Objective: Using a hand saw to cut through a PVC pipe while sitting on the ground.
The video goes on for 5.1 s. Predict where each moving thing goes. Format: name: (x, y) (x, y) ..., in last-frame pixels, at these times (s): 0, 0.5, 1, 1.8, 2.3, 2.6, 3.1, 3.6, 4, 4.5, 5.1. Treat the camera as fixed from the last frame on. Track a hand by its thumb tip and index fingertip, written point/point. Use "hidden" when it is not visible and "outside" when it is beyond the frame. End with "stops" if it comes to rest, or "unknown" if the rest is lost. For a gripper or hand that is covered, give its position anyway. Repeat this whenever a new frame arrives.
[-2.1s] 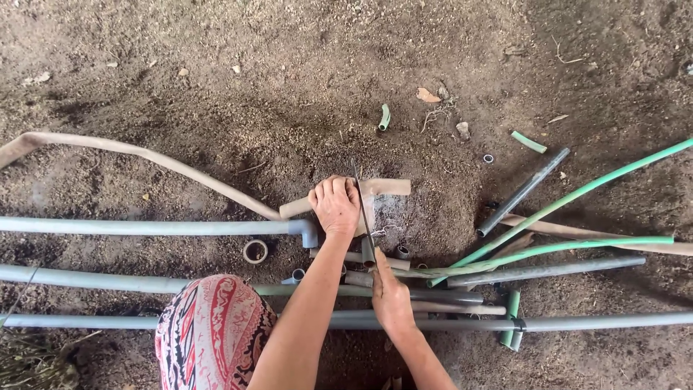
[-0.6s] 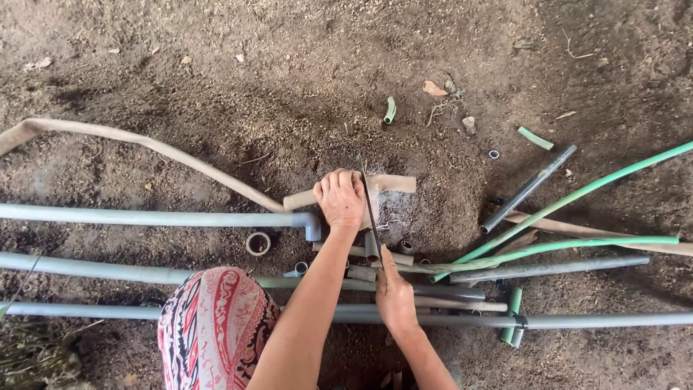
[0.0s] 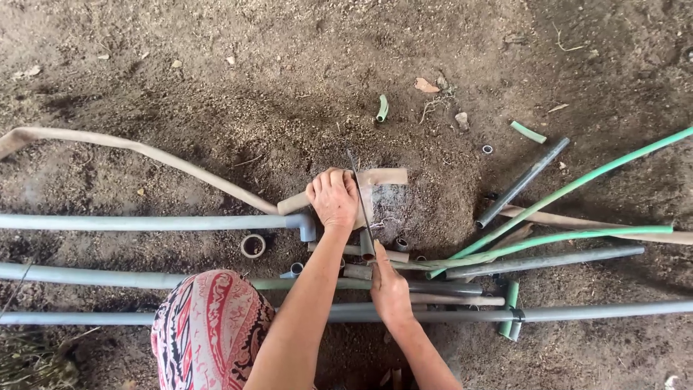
right hand: (377, 271)/(379, 242) (372, 266)/(376, 236) (372, 266)/(376, 236) (374, 267)/(376, 240) (375, 268)/(376, 238) (375, 246)/(375, 221) (376, 253)/(379, 224) (376, 253)/(377, 221) (380, 266)/(384, 236) (380, 268)/(383, 239) (378, 280)/(379, 243)

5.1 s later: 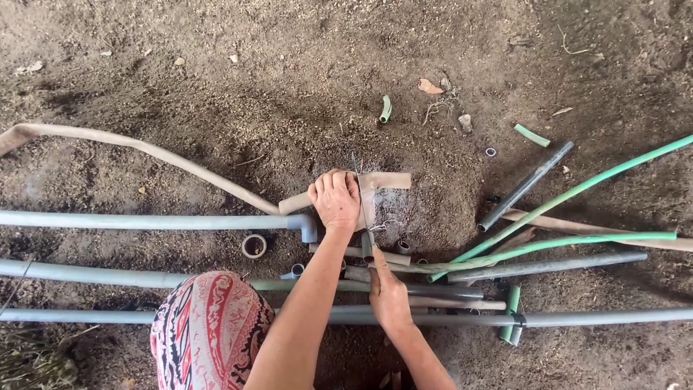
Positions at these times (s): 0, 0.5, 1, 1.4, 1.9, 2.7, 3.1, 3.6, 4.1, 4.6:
hand saw with thin dark blade: (366, 225) (367, 225) (366, 220) (368, 211) (366, 210) (368, 210) (370, 217) (368, 211) (366, 210) (364, 204)
right hand: (378, 282)/(379, 246) (374, 277)/(376, 245) (376, 274)/(379, 244) (375, 253)/(375, 226) (377, 259)/(377, 229) (379, 262)/(380, 232) (380, 267)/(384, 240) (381, 262)/(382, 233) (376, 253)/(376, 226) (373, 249)/(374, 221)

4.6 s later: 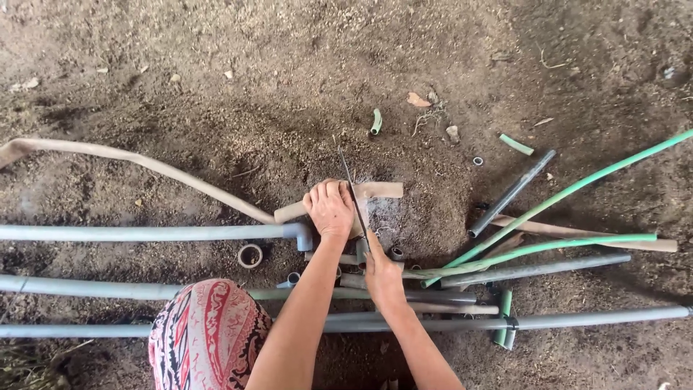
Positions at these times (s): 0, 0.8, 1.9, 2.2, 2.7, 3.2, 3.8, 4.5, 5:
hand saw with thin dark blade: (358, 211) (361, 233) (359, 217) (361, 227) (362, 233) (363, 234) (364, 233) (363, 221) (362, 221)
right hand: (368, 255)/(368, 227) (373, 288)/(374, 257) (371, 264)/(371, 235) (373, 278)/(373, 249) (374, 287)/(376, 255) (374, 290)/(377, 259) (376, 287)/(377, 256) (375, 269)/(377, 241) (376, 273)/(378, 243)

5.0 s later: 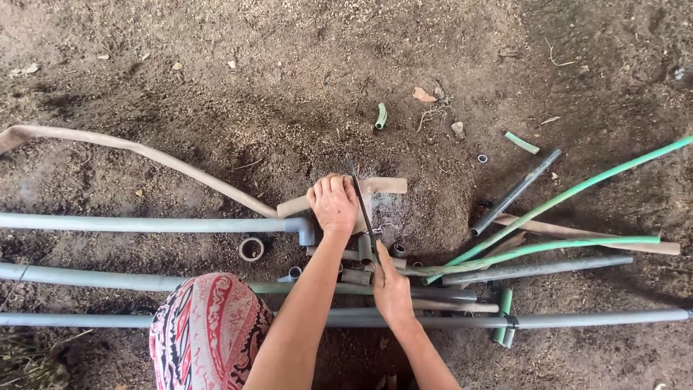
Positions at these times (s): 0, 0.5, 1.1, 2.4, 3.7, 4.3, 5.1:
hand saw with thin dark blade: (366, 219) (367, 217) (364, 217) (379, 238) (376, 235) (378, 225) (377, 238)
left hand: (348, 180)/(341, 181) (347, 179)/(341, 180) (347, 180)/(342, 181) (356, 204)/(344, 186) (353, 205)/(348, 189) (359, 204)/(354, 183) (357, 206)/(358, 184)
right hand: (378, 272)/(381, 242) (380, 268)/(383, 238) (377, 267)/(380, 238) (394, 283)/(392, 252) (388, 295)/(389, 261) (389, 270)/(390, 243) (388, 295)/(389, 265)

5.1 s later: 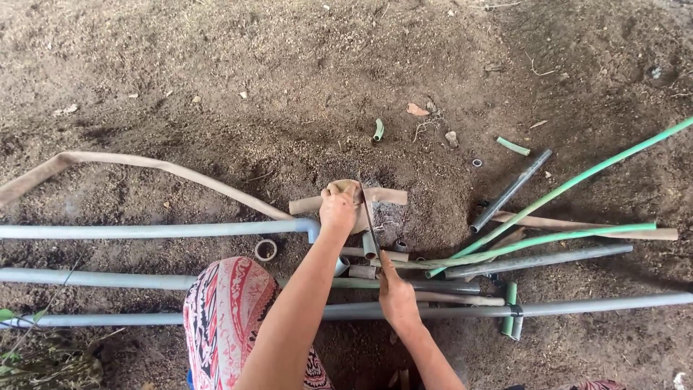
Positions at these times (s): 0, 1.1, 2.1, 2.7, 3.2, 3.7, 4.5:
right hand: (384, 282)/(383, 254) (383, 265)/(382, 240) (383, 276)/(383, 248) (383, 292)/(380, 256) (373, 282)/(377, 255) (382, 257)/(380, 231) (383, 286)/(384, 258)

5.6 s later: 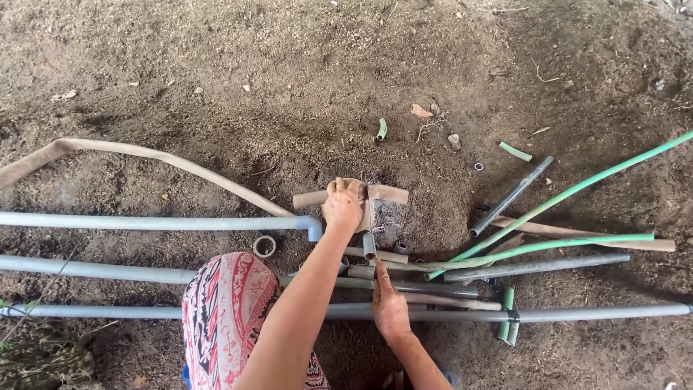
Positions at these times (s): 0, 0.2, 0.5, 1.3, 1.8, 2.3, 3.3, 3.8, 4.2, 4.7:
hand saw with thin dark blade: (374, 241) (373, 243) (371, 245) (375, 239) (381, 237) (378, 233) (377, 231) (376, 225) (375, 232) (376, 238)
right hand: (378, 288)/(381, 259) (376, 288)/(380, 261) (372, 290)/(376, 264) (384, 290)/(385, 263) (393, 289)/(390, 257) (389, 281)/(387, 254) (387, 278)/(386, 253) (385, 265)/(384, 241) (386, 280)/(385, 253) (382, 290)/(383, 261)

